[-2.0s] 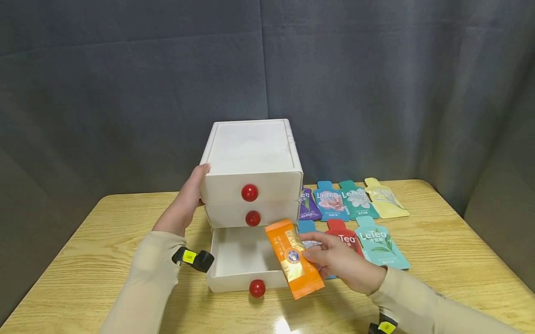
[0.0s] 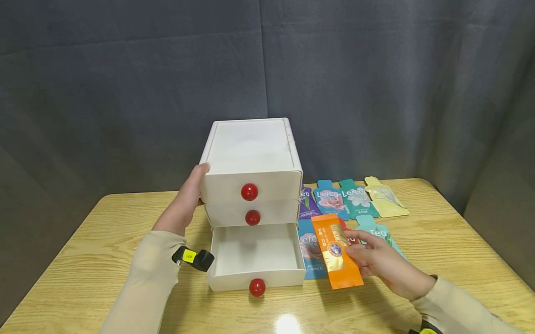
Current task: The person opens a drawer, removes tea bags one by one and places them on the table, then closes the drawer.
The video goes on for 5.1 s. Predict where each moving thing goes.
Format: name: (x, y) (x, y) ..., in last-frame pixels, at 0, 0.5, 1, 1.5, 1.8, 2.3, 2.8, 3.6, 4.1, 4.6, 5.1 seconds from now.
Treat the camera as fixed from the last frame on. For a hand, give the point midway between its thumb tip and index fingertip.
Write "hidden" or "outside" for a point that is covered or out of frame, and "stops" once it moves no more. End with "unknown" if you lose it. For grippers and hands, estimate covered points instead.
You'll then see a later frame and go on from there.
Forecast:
orange tea packet: (337, 251) (348, 249) (361, 245) (370, 243) (376, 242) (386, 242) (397, 241) hidden hidden hidden (410, 244)
right hand: (341, 236) (353, 235) (365, 232) (375, 231) (380, 232) (390, 232) (402, 231) unknown

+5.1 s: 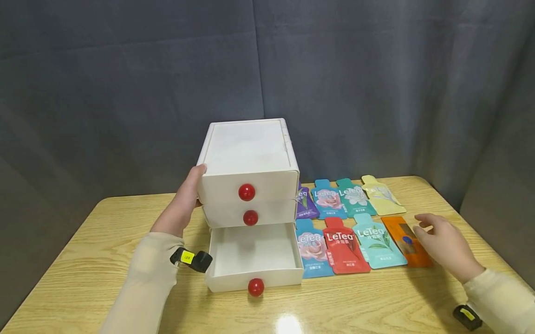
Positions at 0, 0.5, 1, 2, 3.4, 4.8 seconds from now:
white drawer with red knob: (255, 260) (255, 260) (255, 260) (255, 260) (254, 260) (253, 241)
right hand: (407, 219) (375, 223) (327, 248) (285, 275) (255, 292) (258, 253)

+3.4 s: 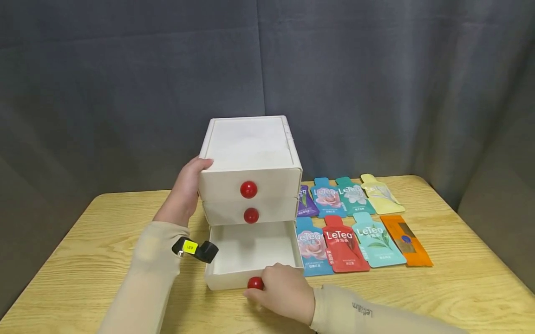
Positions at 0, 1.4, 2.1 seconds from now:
white drawer with red knob: (254, 258) (253, 239) (252, 234)
right hand: (255, 290) (258, 251) (258, 242)

